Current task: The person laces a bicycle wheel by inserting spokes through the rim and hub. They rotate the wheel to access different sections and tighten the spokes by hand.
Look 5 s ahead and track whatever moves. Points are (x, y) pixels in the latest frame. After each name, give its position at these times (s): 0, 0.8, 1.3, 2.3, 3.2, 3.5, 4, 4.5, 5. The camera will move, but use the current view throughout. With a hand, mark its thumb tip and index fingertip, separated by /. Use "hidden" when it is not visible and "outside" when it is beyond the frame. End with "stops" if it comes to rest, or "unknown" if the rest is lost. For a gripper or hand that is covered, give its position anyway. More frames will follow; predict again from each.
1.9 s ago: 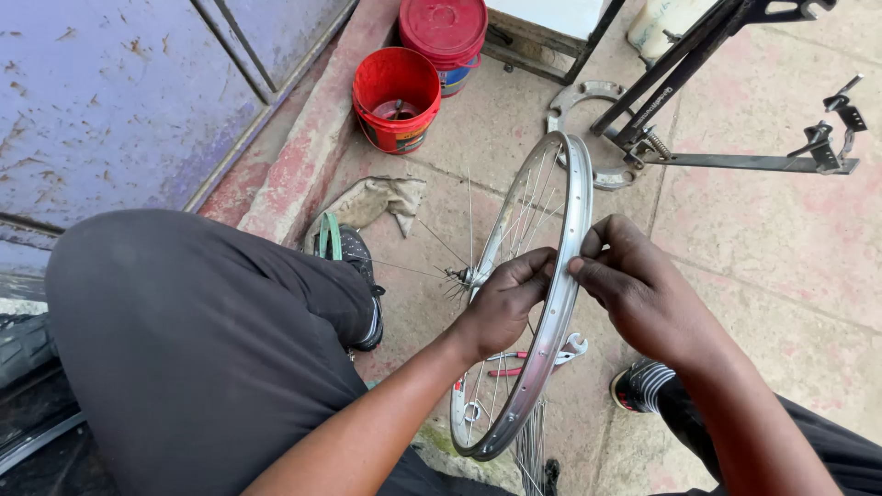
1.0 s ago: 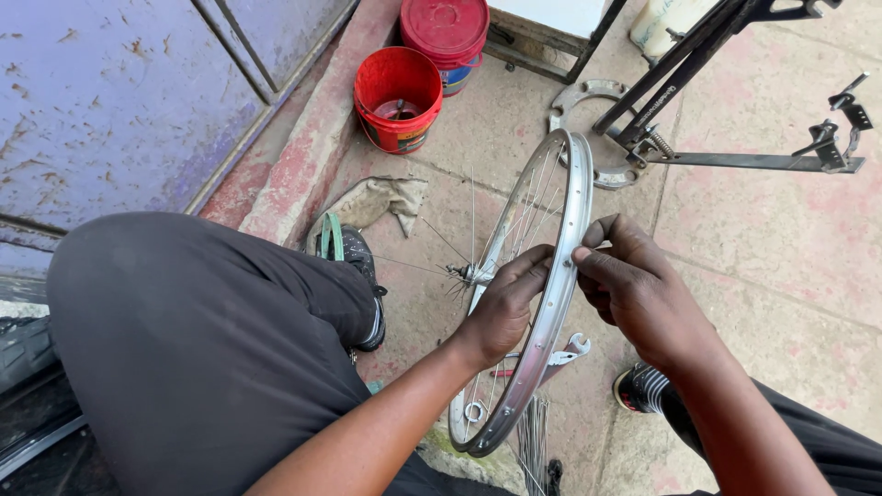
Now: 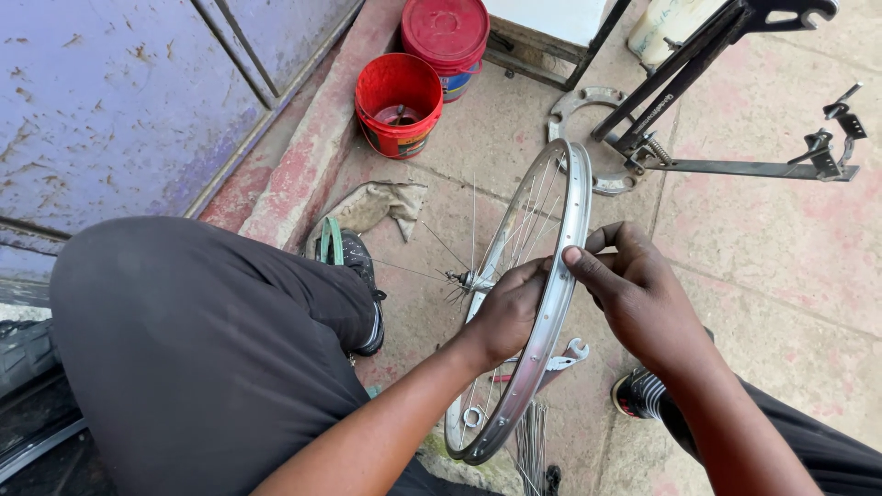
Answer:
silver spoked bicycle wheel: (521, 298) (521, 297) (519, 296) (515, 292) (513, 291) (512, 289) (510, 282) (519, 264) (521, 258)
left hand: (549, 266)/(572, 282) (550, 275)/(569, 277) (549, 266)/(568, 268) (541, 259)/(563, 264) (530, 235)/(551, 257) (545, 250)/(558, 254) (535, 225)/(540, 229) (487, 231)/(498, 189) (458, 202)/(489, 167)
right hand: (571, 249)/(583, 249) (574, 244)/(577, 254) (568, 240)/(566, 258) (566, 234)/(561, 253) (566, 236)/(561, 256) (570, 233)/(563, 254) (585, 224)/(565, 252) (559, 256)/(556, 282) (570, 248)/(567, 272)

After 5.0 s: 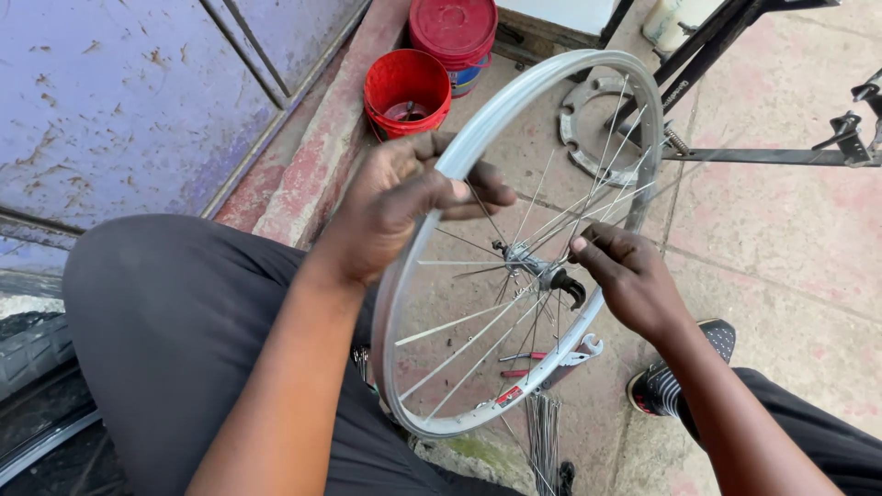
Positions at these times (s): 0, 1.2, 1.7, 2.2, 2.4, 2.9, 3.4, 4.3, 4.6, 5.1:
silver spoked bicycle wheel: (524, 252) (567, 263) (544, 269) (549, 272) (545, 269) (544, 276) (534, 289) (544, 278) (552, 263) (546, 274)
left hand: (454, 195)/(487, 159) (551, 296)/(551, 287) (543, 258)/(532, 257) (539, 254)/(540, 270) (537, 250)/(537, 268) (538, 255)/(535, 275) (540, 275)/(536, 295) (527, 279)/(512, 293) (533, 293)/(512, 296) (524, 300)/(514, 292)
right hand: (576, 241)/(574, 265) (550, 269)/(563, 302) (586, 311)/(610, 327) (580, 316)/(573, 313) (575, 323)/(558, 321) (560, 322)/(550, 315) (566, 334)/(554, 334) (561, 308)/(571, 311) (564, 306)/(565, 310) (554, 319)/(556, 320)

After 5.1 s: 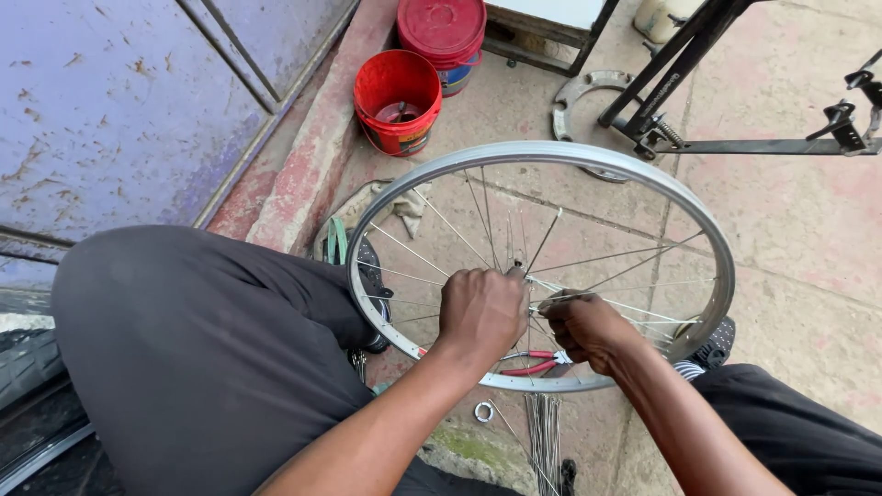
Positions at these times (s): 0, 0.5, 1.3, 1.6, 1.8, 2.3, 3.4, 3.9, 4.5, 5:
silver spoked bicycle wheel: (540, 271) (534, 292) (536, 295) (534, 303) (536, 311) (546, 312) (524, 319) (526, 322) (533, 333) (534, 339)
left hand: (519, 299)/(509, 291) (523, 307)/(516, 314) (529, 308)/(523, 311) (524, 314)/(510, 325) (525, 326)/(516, 331) (539, 314)/(549, 339) (534, 328)/(520, 332) (538, 335)/(519, 338) (544, 342)/(532, 350) (548, 353)/(527, 331)
right hand: (550, 317)/(552, 318) (536, 325)/(531, 330) (556, 315)/(559, 328) (648, 264)/(697, 244) (620, 272)/(673, 277) (631, 243)/(663, 254) (533, 356)/(536, 368) (544, 355)/(548, 363) (593, 361)/(593, 362) (583, 370)/(581, 366)

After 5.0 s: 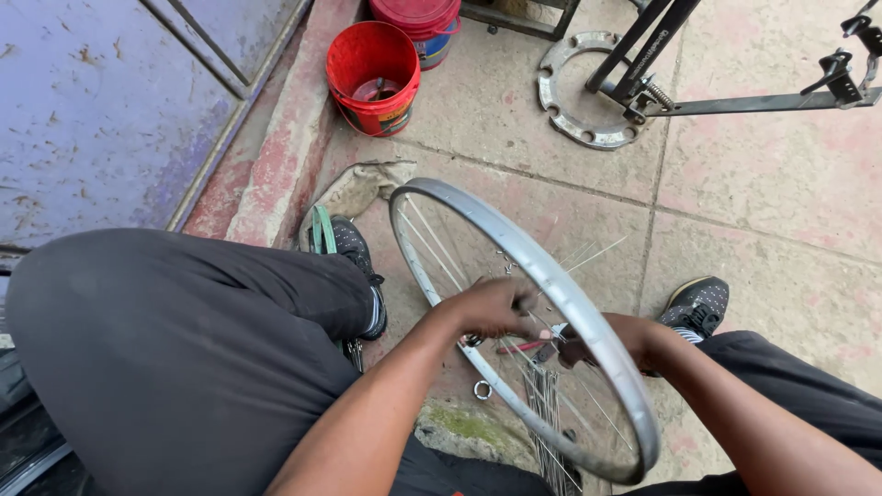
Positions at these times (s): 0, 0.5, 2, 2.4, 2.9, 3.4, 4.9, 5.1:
silver spoked bicycle wheel: (524, 325) (551, 315) (509, 236) (506, 239) (502, 239) (497, 241) (476, 245) (478, 240)
left hand: (538, 339)/(517, 318) (549, 322)/(553, 304) (518, 230)/(526, 220) (521, 236)/(520, 223) (517, 243)/(514, 230) (512, 235)/(504, 223) (478, 233)/(475, 163) (491, 223)/(482, 189)
right hand: (575, 353)/(573, 349) (584, 348)/(580, 339) (523, 245)/(523, 244) (514, 242)/(515, 248) (520, 241)/(518, 253) (515, 238)/(503, 229) (484, 228)/(474, 234) (495, 215)/(490, 233)

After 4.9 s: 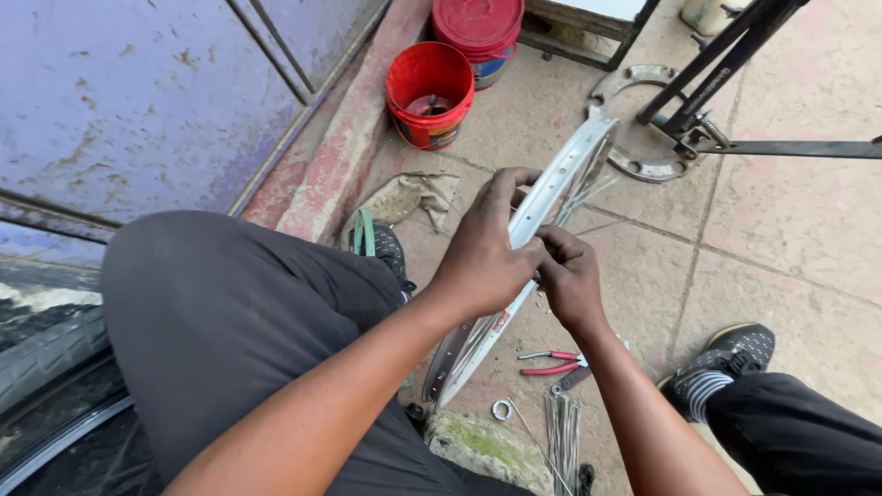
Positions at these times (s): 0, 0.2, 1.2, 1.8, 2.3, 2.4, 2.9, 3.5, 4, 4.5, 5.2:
silver spoked bicycle wheel: (524, 256) (526, 252) (528, 239) (543, 236) (547, 226) (548, 226) (550, 225) (525, 247) (548, 273) (547, 273) (528, 284)
left hand: (530, 244)/(534, 177) (544, 236)/(537, 203) (564, 197)/(537, 217) (544, 203)/(539, 206) (540, 226)/(530, 206) (537, 227)/(530, 206) (557, 243)/(550, 236) (556, 266)/(546, 246) (579, 300)/(565, 279) (584, 304)/(572, 286) (585, 312)/(570, 299)
right hand: (531, 241)/(520, 246) (543, 229)/(536, 246) (527, 240)/(542, 240) (543, 227)/(559, 229) (548, 223)/(561, 230) (550, 223)/(561, 228) (555, 237)/(562, 230) (633, 228)/(624, 221) (668, 283)/(647, 274) (636, 294)/(632, 276) (590, 304)/(580, 292)

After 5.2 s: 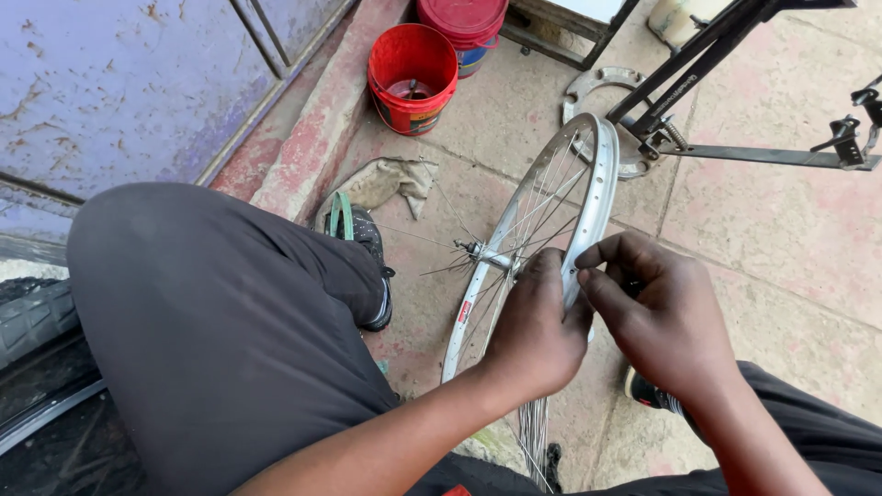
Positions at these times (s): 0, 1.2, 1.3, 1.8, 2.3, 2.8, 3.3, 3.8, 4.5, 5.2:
silver spoked bicycle wheel: (531, 269) (539, 273) (542, 273) (541, 271) (536, 270) (539, 270) (543, 272) (541, 269) (544, 269) (526, 239)
left hand: (585, 296)/(570, 283) (575, 287)/(602, 285) (587, 287)/(605, 286) (583, 286)/(591, 274) (578, 279)/(583, 269) (577, 272)/(584, 263) (587, 277)/(590, 266) (582, 275)/(594, 263) (586, 274)/(589, 260) (553, 193)/(533, 181)
right hand: (594, 287)/(584, 276) (616, 300)/(609, 289) (616, 300)/(613, 291) (606, 290)/(609, 274) (599, 282)/(610, 269) (600, 284)/(599, 274) (602, 283)/(600, 274) (607, 267)/(615, 260) (606, 253)/(610, 249) (555, 207)/(548, 189)

